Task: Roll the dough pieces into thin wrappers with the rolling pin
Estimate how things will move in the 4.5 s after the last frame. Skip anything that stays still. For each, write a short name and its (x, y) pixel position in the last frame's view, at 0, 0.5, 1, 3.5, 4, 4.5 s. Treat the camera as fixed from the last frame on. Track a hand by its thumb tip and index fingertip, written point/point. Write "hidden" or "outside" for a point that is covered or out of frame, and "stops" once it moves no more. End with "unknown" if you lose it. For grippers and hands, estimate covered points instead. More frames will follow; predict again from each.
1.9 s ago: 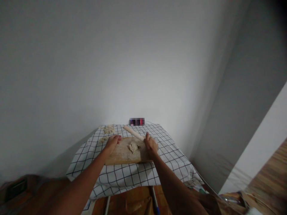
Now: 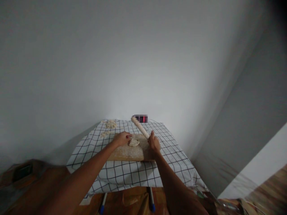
wooden rolling pin: (143, 131) (143, 130) hidden (140, 133) (136, 142) (137, 142)
left hand: (130, 139)/(131, 138) (127, 135)/(127, 137) (121, 132)/(121, 130) (114, 123)/(117, 116) (127, 138)/(129, 135) (131, 136)/(130, 136)

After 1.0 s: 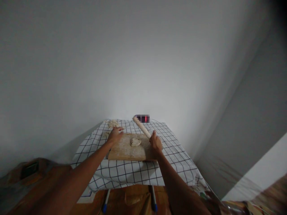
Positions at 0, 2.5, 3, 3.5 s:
wooden rolling pin: hidden (142, 133) (138, 142) (138, 142)
left hand: (123, 132)/(123, 130) (116, 123)/(119, 116) (129, 138)/(131, 134) (132, 136)/(132, 136)

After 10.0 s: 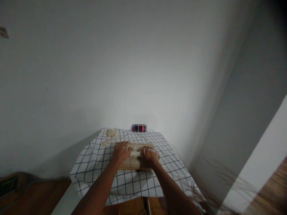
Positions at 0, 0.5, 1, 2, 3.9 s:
wooden rolling pin: (136, 153) (135, 150) (135, 149) (137, 155) (135, 147)
left hand: (129, 147)/(129, 143) (129, 141)/(128, 139) (128, 139)/(127, 139) unknown

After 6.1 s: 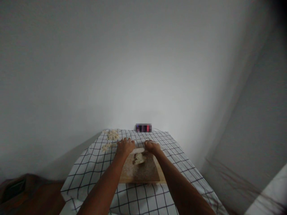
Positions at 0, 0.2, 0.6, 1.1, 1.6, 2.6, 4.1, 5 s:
wooden rolling pin: (139, 150) (140, 151) (142, 154) (143, 156) (145, 155) (137, 157) stops
large piece of pale dough: (139, 158) (139, 158) (141, 160) (139, 171) (139, 171) (139, 171) (139, 171) (135, 160)
right hand: (147, 144)/(146, 146) (148, 147)/(147, 147) (149, 152)/(147, 151) unknown

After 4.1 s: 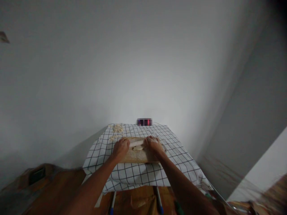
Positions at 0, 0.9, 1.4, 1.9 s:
wooden rolling pin: (138, 143) (140, 144) (143, 147) (142, 150)
left hand: (128, 141)/(128, 144) (134, 138)/(133, 136) (133, 141)/(134, 140) (133, 144)/(134, 144)
right hand: (146, 139)/(146, 140) (145, 136)/(146, 139) (148, 145)/(147, 146) (148, 148)/(147, 147)

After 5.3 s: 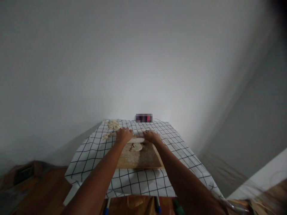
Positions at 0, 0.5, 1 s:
wooden rolling pin: (138, 140) (138, 143) (139, 147)

